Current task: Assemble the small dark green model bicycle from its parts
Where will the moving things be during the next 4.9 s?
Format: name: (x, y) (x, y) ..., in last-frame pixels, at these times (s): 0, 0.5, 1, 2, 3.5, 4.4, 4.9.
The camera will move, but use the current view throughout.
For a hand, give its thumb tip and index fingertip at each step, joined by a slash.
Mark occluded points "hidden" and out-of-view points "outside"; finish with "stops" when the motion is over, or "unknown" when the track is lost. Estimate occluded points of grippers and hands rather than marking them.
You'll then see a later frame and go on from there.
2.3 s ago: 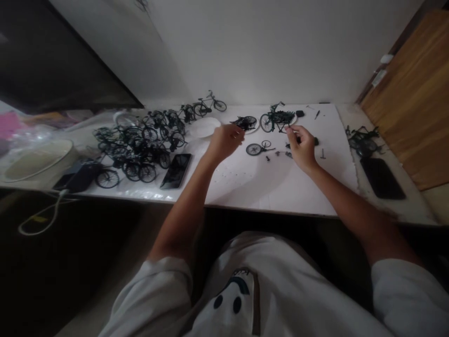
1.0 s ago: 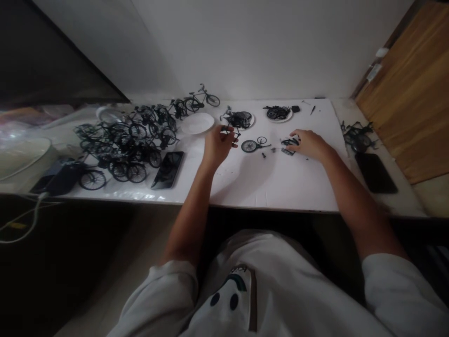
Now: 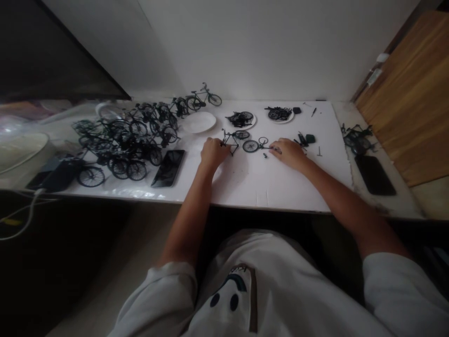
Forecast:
small model bicycle handlebar: (272, 150) (272, 147) (277, 135) (270, 136) stops
left hand: (229, 146)/(225, 147) (237, 136)/(238, 133) (275, 133)/(275, 140) (269, 137)/(272, 134) (271, 140)/(274, 138) stops
right hand: (270, 150)/(269, 149) (273, 147)/(271, 148) (281, 135)/(279, 137) (289, 135)/(289, 136) (287, 150)/(283, 150) (285, 150)/(281, 151) (282, 150)/(281, 150)

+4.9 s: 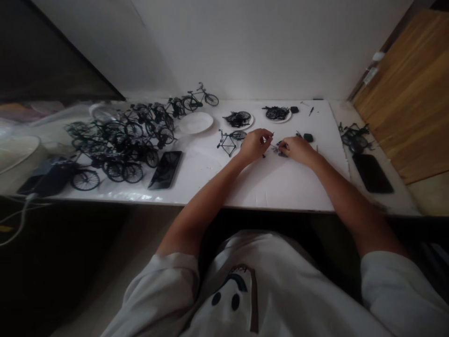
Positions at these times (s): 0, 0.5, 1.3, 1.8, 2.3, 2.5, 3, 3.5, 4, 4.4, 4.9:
left hand: (270, 139)/(272, 137) (273, 138)/(273, 137) (278, 141)/(278, 138) (280, 142)/(281, 138) (279, 143)/(279, 140) (278, 143)/(279, 140) (277, 142)/(279, 139) (277, 142)/(277, 142) (276, 142)/(280, 139) (278, 138)/(278, 141) (279, 138)/(276, 138)
right hand: (280, 149)/(279, 149) (281, 149)/(280, 149) (278, 133)/(280, 135) (277, 135)/(280, 135) (276, 134)/(279, 135) (276, 134)/(279, 135) (275, 134)/(278, 134) (276, 135)/(278, 135) (276, 133)/(278, 134) (276, 134)/(280, 134) (280, 129)/(279, 133)

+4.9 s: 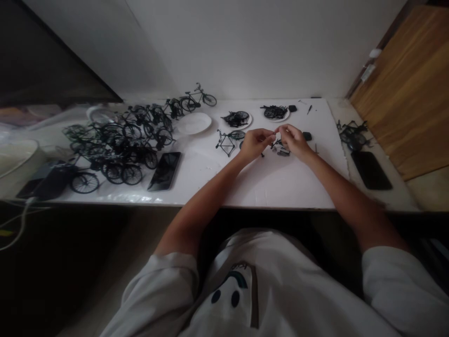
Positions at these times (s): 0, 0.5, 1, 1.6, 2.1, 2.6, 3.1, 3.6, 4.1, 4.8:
tiny black-handled screwdriver: hidden (287, 127) (287, 127) (284, 126) (282, 127) (280, 129) (279, 128) (280, 127) (279, 128) (279, 131)
left hand: (277, 137)/(274, 137) (273, 135)/(270, 135) (270, 134)/(268, 130) (270, 134)/(269, 131) (271, 135)/(269, 132) (271, 135)/(270, 133) stops
right hand: (278, 127)/(277, 132) (285, 124)/(282, 117) (281, 125)/(285, 125) (286, 122)/(289, 123) (283, 123)/(288, 124) (284, 122)/(288, 124) (282, 124)/(286, 124) (284, 122)/(288, 124) (281, 124)/(285, 126) (279, 126)/(282, 137)

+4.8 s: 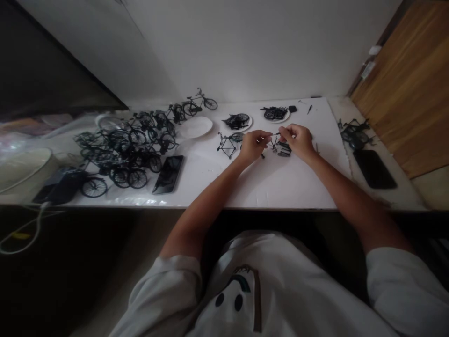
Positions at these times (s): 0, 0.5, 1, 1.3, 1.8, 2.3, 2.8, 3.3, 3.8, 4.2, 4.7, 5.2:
left hand: (272, 138)/(272, 136) (270, 136)/(271, 134) (270, 136)/(271, 136) (269, 137)/(270, 136) (270, 138)/(271, 137) (269, 139)/(272, 137) (269, 138)/(271, 135) (263, 134)/(262, 125) (263, 135)/(263, 126) (263, 135)/(264, 127) (264, 136)/(264, 128) (264, 133)/(262, 123)
right hand: (279, 127)/(283, 137) (282, 124)/(283, 128) (282, 125)/(282, 128) (280, 126)/(282, 130) (281, 125)/(287, 141) (272, 137)/(281, 137) (274, 134)/(279, 142) (275, 151)/(274, 147) unknown

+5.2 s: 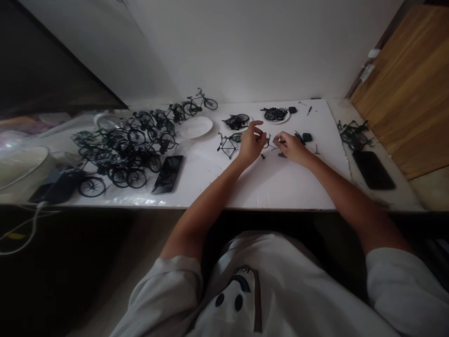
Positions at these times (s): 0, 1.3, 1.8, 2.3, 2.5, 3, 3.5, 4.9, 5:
tiny black-handled screwdriver: (281, 140) (285, 130) stops
right hand: (274, 143)/(273, 142) (277, 130)/(279, 134) (277, 131)/(281, 134) (277, 132)/(280, 135) (276, 133)/(280, 135) (276, 133)/(279, 135) (278, 130)/(281, 133) (276, 132)/(276, 134) (276, 132)/(277, 135)

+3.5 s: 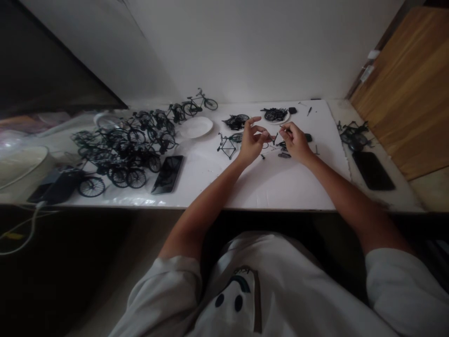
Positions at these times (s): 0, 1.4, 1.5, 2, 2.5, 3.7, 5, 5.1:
left hand: (269, 130)/(263, 115) (271, 134)/(265, 117) (271, 134)/(264, 117) (266, 128)/(268, 122) (280, 147)/(276, 140) (275, 137)/(272, 136) (278, 141)/(274, 142) (276, 137)/(273, 138)
right hand: (279, 130)/(281, 133) (277, 132)/(277, 134) (276, 133)/(277, 135) (278, 132)/(278, 135) (273, 137)/(276, 135) (277, 132)/(280, 136) (279, 131)/(282, 147) (278, 132)/(280, 142)

